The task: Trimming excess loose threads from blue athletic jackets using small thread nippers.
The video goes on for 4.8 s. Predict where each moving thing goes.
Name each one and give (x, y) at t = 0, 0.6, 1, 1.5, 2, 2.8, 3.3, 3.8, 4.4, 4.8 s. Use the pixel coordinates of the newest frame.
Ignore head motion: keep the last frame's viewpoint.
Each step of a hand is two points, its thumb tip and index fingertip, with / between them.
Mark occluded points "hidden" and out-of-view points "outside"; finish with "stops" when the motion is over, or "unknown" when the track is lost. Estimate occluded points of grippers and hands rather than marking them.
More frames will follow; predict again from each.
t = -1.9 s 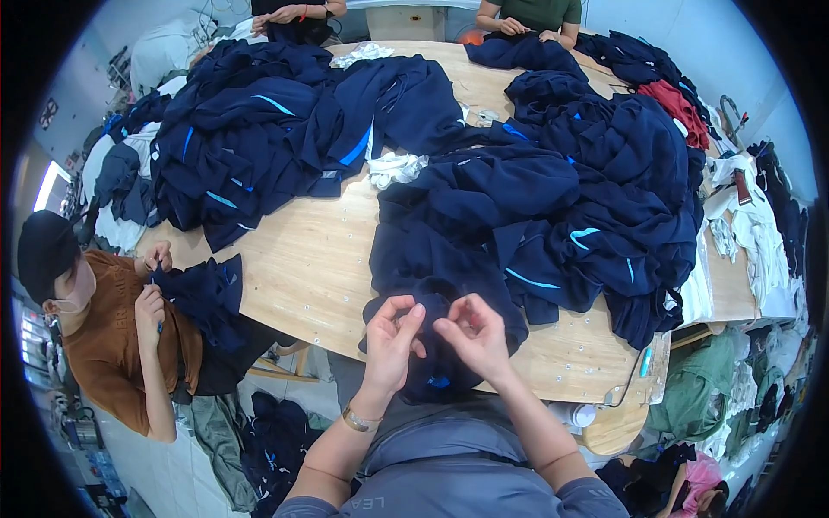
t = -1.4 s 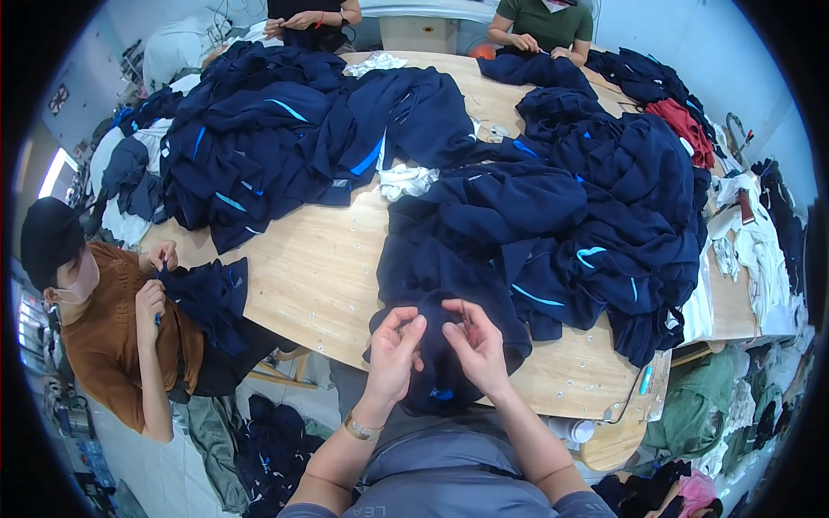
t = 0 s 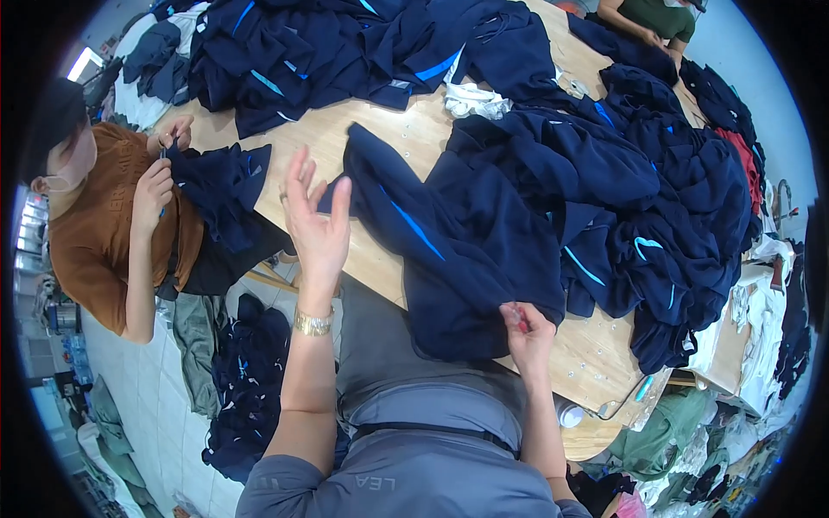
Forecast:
navy athletic garment with blue stripe: (453, 253) (462, 253) (455, 250) (471, 231) (478, 224) (478, 225) (478, 231) (459, 239) (453, 262) (457, 258)
small red thread nippers: (522, 320) (546, 314) (526, 310) (553, 283) (513, 311) (509, 292) (577, 283) (573, 290) (525, 318) (570, 277)
left hand: (346, 185)/(310, 156) (488, 361)/(492, 368) (461, 330)/(469, 343) (459, 285)/(471, 298) (460, 271)/(481, 268) (472, 263)/(489, 263) (406, 228)/(418, 254) (395, 269)/(385, 268) (421, 316)/(412, 301) (427, 257)/(416, 263)
right hand: (505, 310)/(508, 307) (522, 311)/(519, 315) (508, 311)/(510, 310) (520, 284)/(515, 282) (488, 294)/(495, 280) (493, 296)/(518, 302) (560, 285)/(567, 296) (546, 283)/(568, 289) (508, 334)/(530, 321) (525, 308)/(548, 298)

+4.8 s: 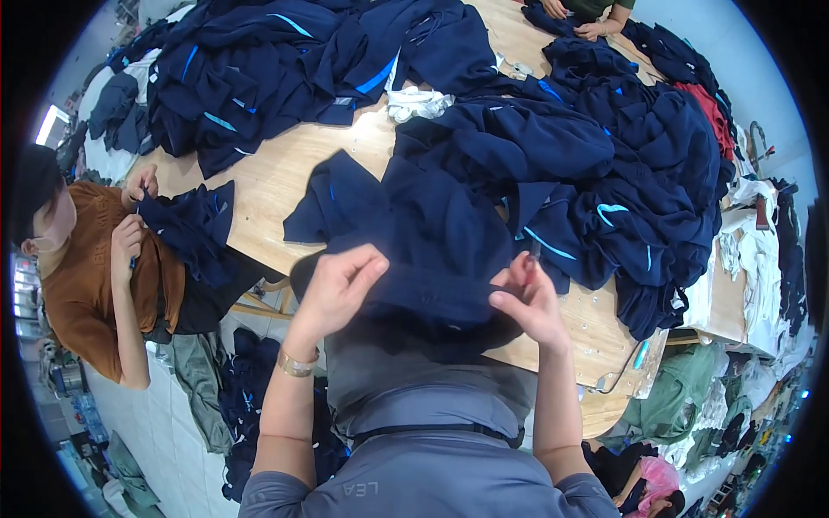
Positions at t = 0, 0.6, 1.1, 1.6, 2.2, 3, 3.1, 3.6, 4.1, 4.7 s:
navy athletic garment with blue stripe: (414, 259) (406, 249) (375, 246) (391, 244) (366, 236) (353, 234) (354, 245) (380, 225) (402, 234) (400, 228)
small red thread nippers: (532, 259) (529, 261) (500, 247) (503, 228) (445, 192) (447, 252) (448, 264) (448, 313) (464, 245) (467, 261)
left hand: (385, 263)/(377, 271) (421, 264)/(442, 281) (412, 268)/(415, 263) (456, 263)/(465, 260) (411, 242)/(424, 245) (416, 220)/(433, 243) (416, 227)/(437, 245) (372, 220)/(398, 220) (416, 247)/(427, 258) (404, 235)/(426, 238)
right hand: (492, 297)/(514, 283) (488, 286)/(512, 277) (458, 262)/(483, 261) (471, 265)/(484, 248) (431, 230)/(437, 218) (454, 210)/(458, 154) (451, 224)/(456, 188) (416, 335)/(441, 313) (436, 255)/(463, 254) (452, 272)/(481, 272)

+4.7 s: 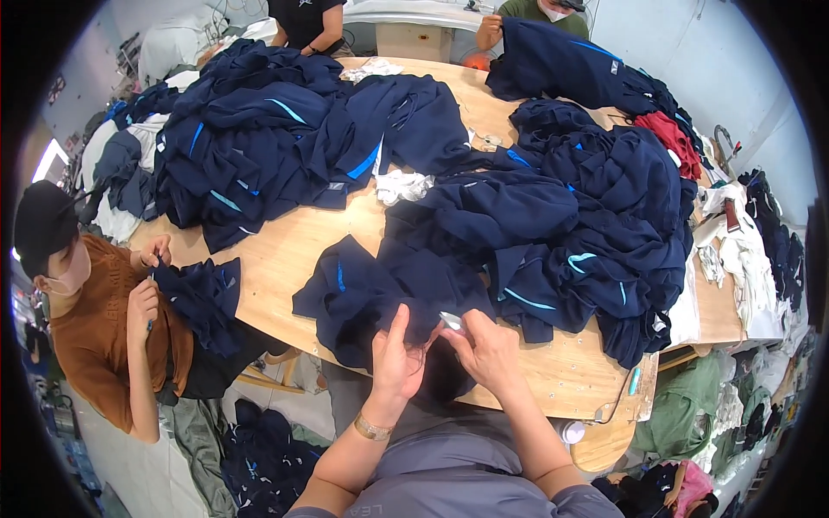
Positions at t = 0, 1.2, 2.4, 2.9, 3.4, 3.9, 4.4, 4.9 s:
small red thread nippers: (455, 324) (461, 323) (450, 325) (449, 325) (471, 316) (439, 387) (449, 333) (449, 331)
left hand: (399, 307)/(417, 307) (416, 322)/(426, 329) (405, 316)/(424, 315) (410, 318)/(423, 323) (415, 318)/(414, 343) (408, 311)/(415, 315) (406, 319)/(417, 321) (413, 321)/(421, 330)
right hand: (443, 334)/(467, 331) (452, 337)/(470, 331) (445, 337)/(465, 331) (444, 338)/(467, 331) (448, 329)/(465, 327) (420, 403)/(429, 388) (442, 342)/(466, 339) (441, 343)/(465, 338)

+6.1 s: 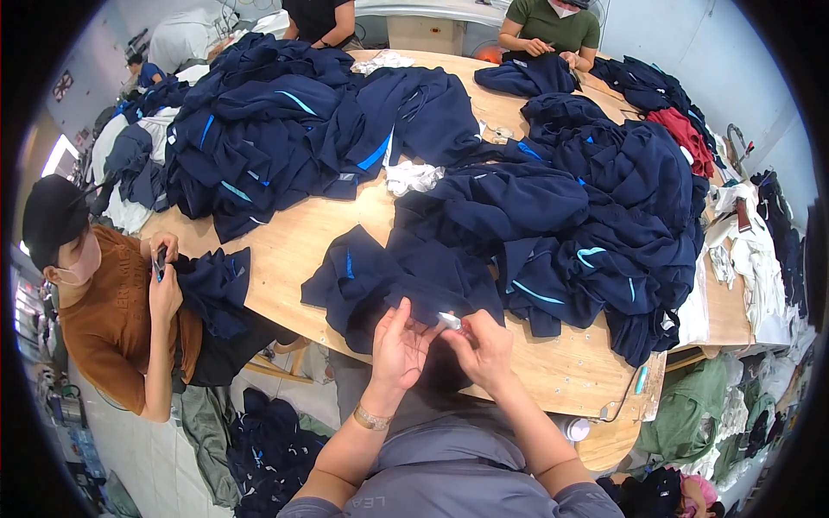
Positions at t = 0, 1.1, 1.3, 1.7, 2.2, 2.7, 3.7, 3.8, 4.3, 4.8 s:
small red thread nippers: (452, 321) (451, 325) (449, 325) (447, 321) (450, 324) (445, 326) (491, 331) (509, 319) (453, 325) (453, 324)
left hand: (404, 301)/(419, 300) (406, 308)/(423, 311) (407, 308)/(417, 319) (411, 310)/(418, 326) (409, 311)/(416, 330) (410, 316)/(418, 334) (418, 310)/(423, 308) (415, 310)/(421, 307) (414, 311)/(420, 308) (416, 311)/(419, 316)
right hand: (443, 333)/(463, 330) (443, 337)/(468, 333) (442, 337)/(466, 332) (441, 334)/(465, 328) (442, 337)/(466, 332) (438, 336)/(462, 331) (464, 315)/(467, 312) (486, 310)/(479, 310) (441, 335)/(464, 331) (442, 331)/(468, 330)

